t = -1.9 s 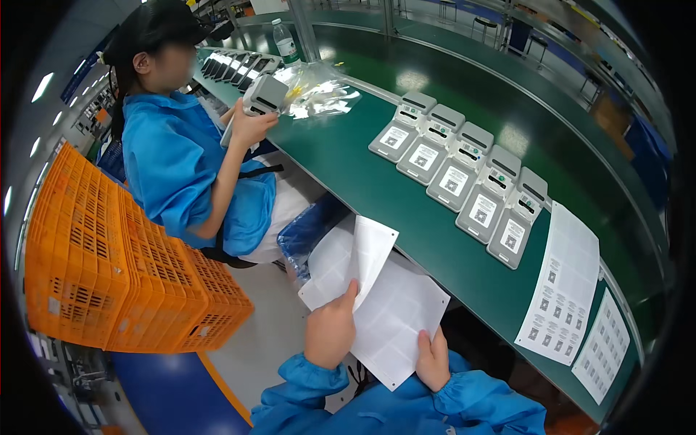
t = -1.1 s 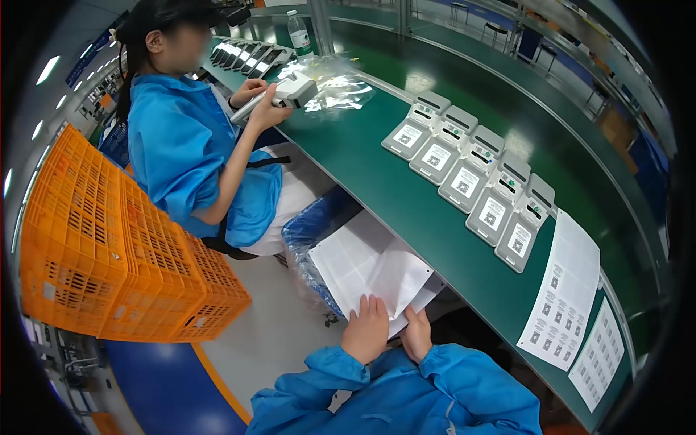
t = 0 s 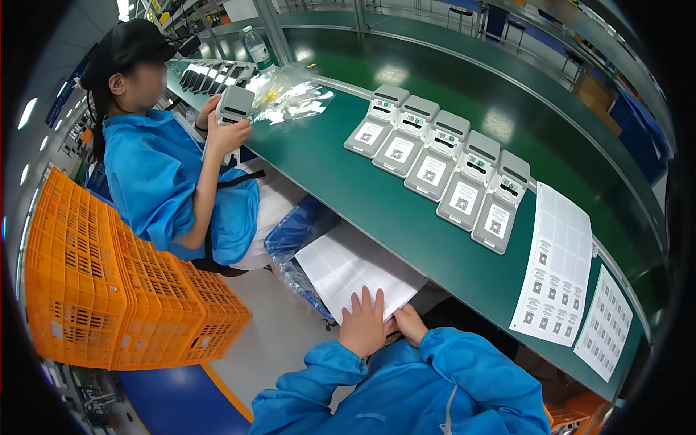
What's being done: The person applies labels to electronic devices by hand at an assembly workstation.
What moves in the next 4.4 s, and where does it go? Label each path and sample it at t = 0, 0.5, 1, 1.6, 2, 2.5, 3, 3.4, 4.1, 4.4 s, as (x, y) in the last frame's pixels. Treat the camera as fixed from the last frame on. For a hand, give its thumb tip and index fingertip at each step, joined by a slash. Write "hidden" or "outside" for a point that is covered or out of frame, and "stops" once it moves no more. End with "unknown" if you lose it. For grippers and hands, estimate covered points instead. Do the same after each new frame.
blank white label backing sheet: (359, 272) (331, 254) (336, 265) (328, 260) hidden hidden hidden hidden hidden hidden
left hand: (387, 319)/(377, 291) (331, 276)/(332, 263) (319, 255)/(319, 244) (319, 229)/(320, 218) (468, 252)/(467, 231) (542, 281)/(559, 258) (536, 278)/(551, 242) (536, 286)/(551, 251) (529, 271)/(546, 215) (527, 265)/(545, 210)
right hand: (387, 303)/(378, 309) (390, 306)/(382, 297) (403, 311)/(396, 300) (394, 319)/(389, 309) (461, 367)/(459, 339) (576, 350)/(591, 344) (576, 350)/(593, 346) (577, 349)/(595, 347) (586, 330)/(611, 322) (571, 258)/(592, 231)

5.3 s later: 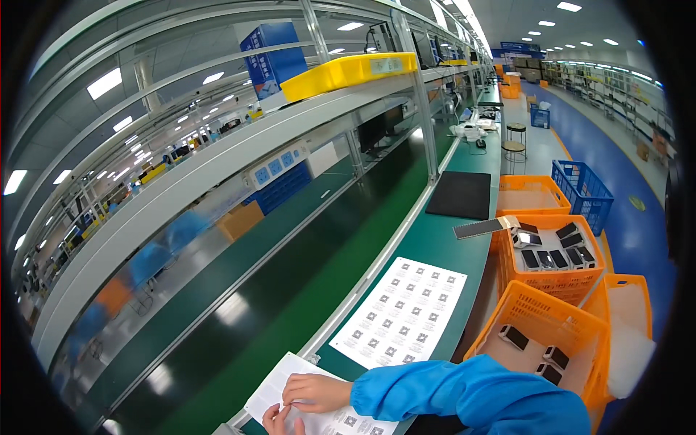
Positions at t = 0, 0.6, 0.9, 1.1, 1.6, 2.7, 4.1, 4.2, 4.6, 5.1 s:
tan sheet of black adhesive strips: (485, 227) (487, 227) (455, 244) (452, 247) (432, 241) (326, 420) (329, 425) (329, 425) (330, 427) (318, 426)
left hand: (300, 421)/(289, 408) (318, 426)/(307, 409) (317, 427)/(307, 412) (317, 427)/(308, 412) (315, 425)/(306, 411) (306, 417)/(286, 404) (311, 419)/(311, 418) (312, 419)/(312, 418) (310, 419)/(310, 420) (298, 417)/(299, 420)
right hand: (299, 407)/(289, 405) (448, 245)/(460, 228) (440, 251)/(445, 235) (448, 249)/(458, 232) (430, 241)/(434, 232) (335, 405)/(331, 404) (334, 404)/(331, 401) (334, 403)/(331, 400) (335, 405)/(331, 402) (343, 418)/(330, 411)

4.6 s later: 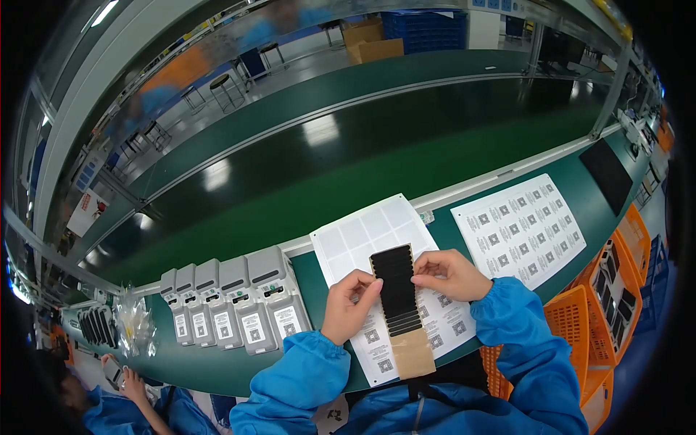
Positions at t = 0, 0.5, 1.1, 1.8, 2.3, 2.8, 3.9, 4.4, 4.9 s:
tan sheet of black adhesive strips: (402, 310) (392, 303) (397, 292) (402, 288) (400, 285) (393, 277) (395, 269) (412, 263) (543, 191)
left hand: (378, 285)/(376, 286) (367, 276)/(366, 280) (380, 290)/(364, 257) (381, 294)/(363, 253) (379, 293)/(360, 254) (372, 283)/(350, 250) (372, 277)/(345, 244) (363, 279)/(335, 249) (368, 284)/(353, 249)
right hand: (414, 283)/(412, 277) (413, 305)/(404, 288) (418, 292)/(406, 270) (420, 282)/(407, 259) (419, 281)/(406, 258) (418, 300)/(402, 272) (421, 284)/(406, 263) (423, 262)/(408, 246) (543, 205)/(531, 187)

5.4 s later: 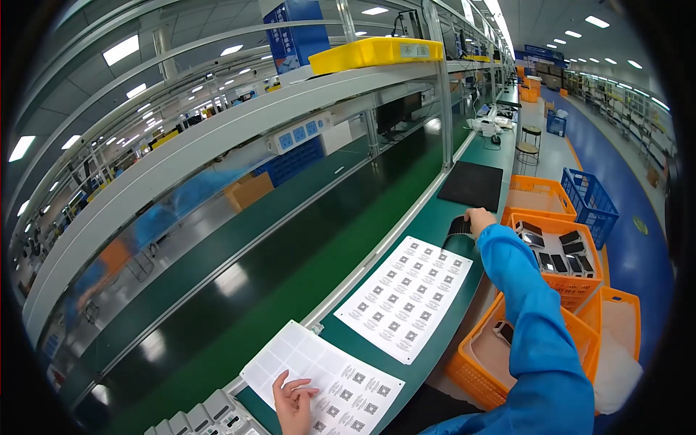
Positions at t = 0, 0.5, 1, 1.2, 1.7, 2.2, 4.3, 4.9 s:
left hand: (305, 392)/(285, 372) (307, 391)/(289, 373) (306, 392)/(292, 375) (306, 393)/(298, 379) (334, 404)/(323, 381) (336, 405)/(328, 381) outside (381, 320)/(371, 305)
right hand: (474, 224)/(467, 219) (474, 229)/(477, 226) (465, 235)/(467, 225) (469, 236)/(468, 229) (487, 243)/(495, 231) (507, 394)/(508, 395) (481, 356)/(487, 353) (497, 345)/(502, 336)

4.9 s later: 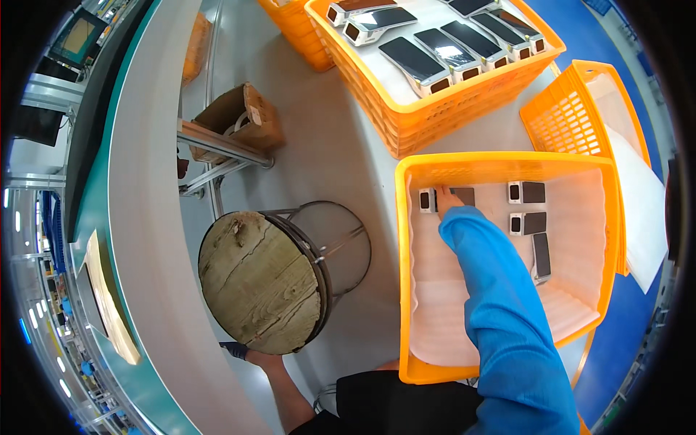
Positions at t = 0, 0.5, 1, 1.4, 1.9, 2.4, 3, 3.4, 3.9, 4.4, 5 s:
gray handheld payment terminal: (447, 199) (448, 221) (446, 279) (482, 293) outside hidden hidden hidden hidden hidden hidden
left hand: (270, 334)/(243, 331) outside outside outside unknown
right hand: (441, 204)/(437, 184) (446, 224)/(447, 211) (451, 286)/(454, 272) (471, 290)/(475, 266) (530, 387)/(522, 340) outside outside outside outside outside outside

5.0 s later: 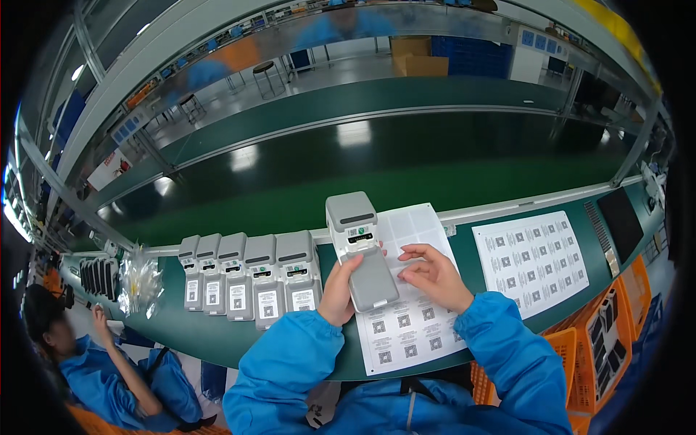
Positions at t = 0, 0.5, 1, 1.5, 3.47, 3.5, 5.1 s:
gray handheld payment terminal: (361, 252) (342, 239) (364, 256) (361, 266) (357, 269) (355, 269) (352, 264)
partly used QR label sheet: (405, 288) (405, 294) (428, 331) (436, 334) (462, 286) (461, 285) (419, 283)
left hand: (357, 256)/(371, 245) (338, 241)/(343, 231) (371, 262)/(354, 240) (364, 271)/(350, 247) (373, 290)/(333, 252) (373, 290)/(334, 252) (392, 285)/(388, 266)
right hand: (405, 279)/(402, 252) (394, 309)/(390, 273) (421, 361)/(415, 322) (447, 316)/(462, 280) (478, 263)/(492, 232) (478, 263)/(493, 231) (409, 283)/(412, 264)

